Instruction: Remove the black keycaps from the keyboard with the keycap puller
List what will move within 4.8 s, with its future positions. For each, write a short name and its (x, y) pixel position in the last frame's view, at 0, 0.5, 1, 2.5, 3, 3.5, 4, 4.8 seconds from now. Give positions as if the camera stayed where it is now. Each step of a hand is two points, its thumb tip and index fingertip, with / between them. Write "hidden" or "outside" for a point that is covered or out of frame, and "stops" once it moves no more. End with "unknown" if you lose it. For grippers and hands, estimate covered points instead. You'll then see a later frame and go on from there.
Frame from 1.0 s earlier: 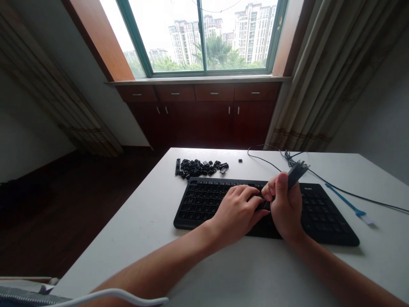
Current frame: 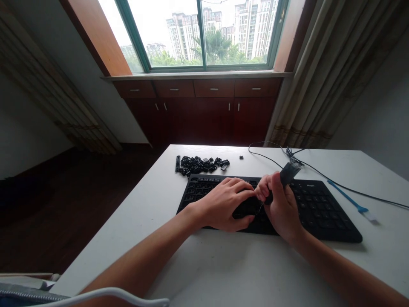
dark keycap puller: (282, 181) (283, 182) (279, 182) (277, 184) (286, 188) (296, 174) (284, 172) (273, 185)
black keycap: hidden hidden hidden hidden hidden hidden (234, 195) (208, 170)
left hand: (254, 219)/(260, 199) (250, 217)/(261, 201) (250, 217)/(259, 203) (261, 211)/(264, 187) (263, 212)/(263, 187) (258, 207)/(257, 191) (244, 194)/(247, 192) (218, 167)/(217, 168)
right hand: (274, 175)/(268, 194) (275, 176)/(270, 195) (268, 177)/(266, 196) (261, 176)/(264, 200) (268, 176)/(267, 198) (288, 162)/(287, 183) (271, 174)/(284, 179) (267, 187)/(272, 188)

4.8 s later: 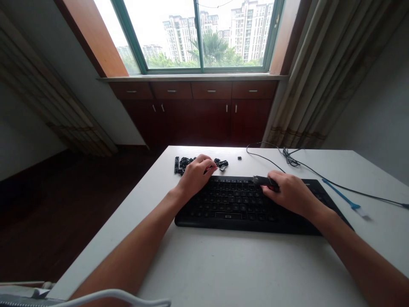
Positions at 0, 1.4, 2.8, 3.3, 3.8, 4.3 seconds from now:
dark keycap puller: (270, 183) (283, 172) (273, 181) (271, 182) (252, 177) (255, 183)
left hand: (216, 167)/(216, 168) (218, 170)/(215, 168) (243, 213)/(251, 200) (242, 214)/(250, 200) (242, 221)/(245, 203) (247, 212)/(248, 200)
right hand: (265, 186)/(270, 187) (269, 169)/(271, 184) (263, 176)/(263, 193) (261, 177)/(261, 194) (239, 180)/(241, 189) (243, 189)/(244, 193)

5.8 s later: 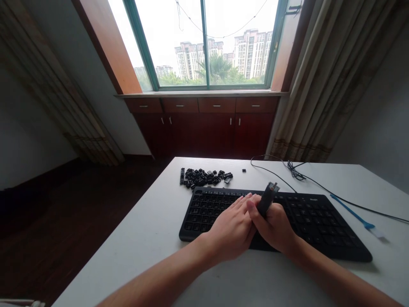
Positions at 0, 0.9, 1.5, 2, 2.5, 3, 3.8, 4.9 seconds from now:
dark keycap puller: (265, 202) (263, 193) (280, 186) (265, 201) (266, 209) (274, 195) (279, 189) (266, 203)
left hand: (258, 224)/(269, 201) (258, 223)/(266, 202) (264, 228)/(263, 202) (268, 243)/(268, 210) (262, 232)/(268, 208) (262, 226)/(264, 200) (228, 187)/(232, 187) (238, 210)/(246, 209)
right hand: (249, 205)/(252, 221) (250, 199)/(258, 217) (264, 185)/(265, 204) (251, 206)/(256, 222) (248, 211)/(250, 223) (255, 194)/(260, 212) (262, 186)/(261, 204) (250, 210)/(256, 219)

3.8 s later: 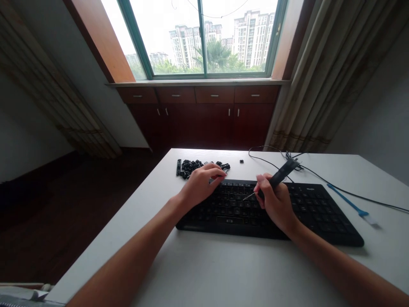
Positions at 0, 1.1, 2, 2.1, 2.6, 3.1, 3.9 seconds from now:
dark keycap puller: (276, 179) (262, 193) (259, 195) (257, 197) (257, 191) (252, 201) (256, 189)
left hand: (225, 177)/(229, 177) (234, 200)/(242, 199) (238, 215)/(239, 207) stops
right hand: (258, 176)/(258, 193) (246, 199)/(252, 208) (242, 200)/(251, 208) (243, 203)/(252, 209) (243, 196)/(251, 205) (243, 208)/(248, 205) (241, 195)/(251, 205)

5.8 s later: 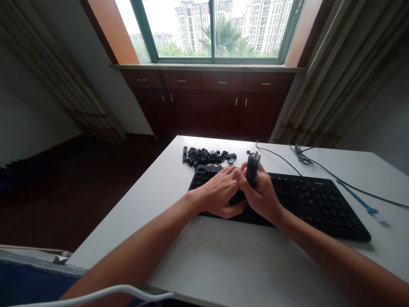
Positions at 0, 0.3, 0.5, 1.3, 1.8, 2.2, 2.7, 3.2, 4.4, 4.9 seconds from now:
dark keycap puller: (251, 172) (250, 174) (254, 175) (287, 163) (287, 163) (286, 162) (285, 161) (296, 156) (307, 153) (318, 156)
black keycap: hidden hidden hidden hidden (210, 161) (196, 153) (196, 155) hidden hidden hidden
left hand: (247, 202)/(256, 185) (250, 201)/(262, 186) (252, 200)/(264, 183) (243, 198)/(244, 191) (223, 160)/(224, 160) (205, 151)/(207, 150) (206, 152)/(208, 151) (249, 187)/(252, 182) (270, 192)/(275, 185) (284, 199)/(285, 187)
right hand: (238, 173)/(241, 186) (235, 173)/(229, 182) (238, 171)/(237, 190) (272, 155)/(270, 174) (270, 156)/(269, 175) (268, 157)/(267, 176) (268, 156)/(268, 175) (280, 151)/(276, 172) (297, 151)/(294, 166) (299, 151)/(311, 172)

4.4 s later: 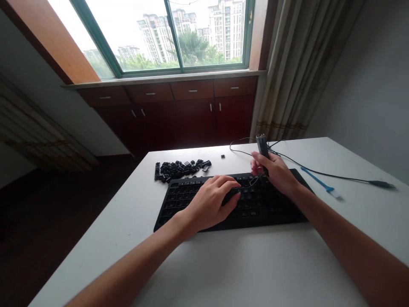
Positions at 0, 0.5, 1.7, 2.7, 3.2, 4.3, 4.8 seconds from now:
dark keycap puller: (263, 152) (273, 153) (267, 156) (258, 160) (260, 172) (281, 161) (270, 158)
black keycap: hidden hidden hidden hidden hidden (241, 181) (201, 169)
left hand: (239, 195)/(244, 188) (254, 198)/(255, 187) (253, 197)/(253, 187) (257, 200)/(252, 167) (279, 197)/(262, 177) (248, 183)/(253, 185) (202, 171)/(204, 171)
right hand: (254, 152)/(256, 166) (257, 151)/(271, 169) (251, 160)/(267, 173) (245, 163)/(253, 176) (241, 167)/(250, 183) (257, 157)/(269, 174) (251, 157)/(262, 175)

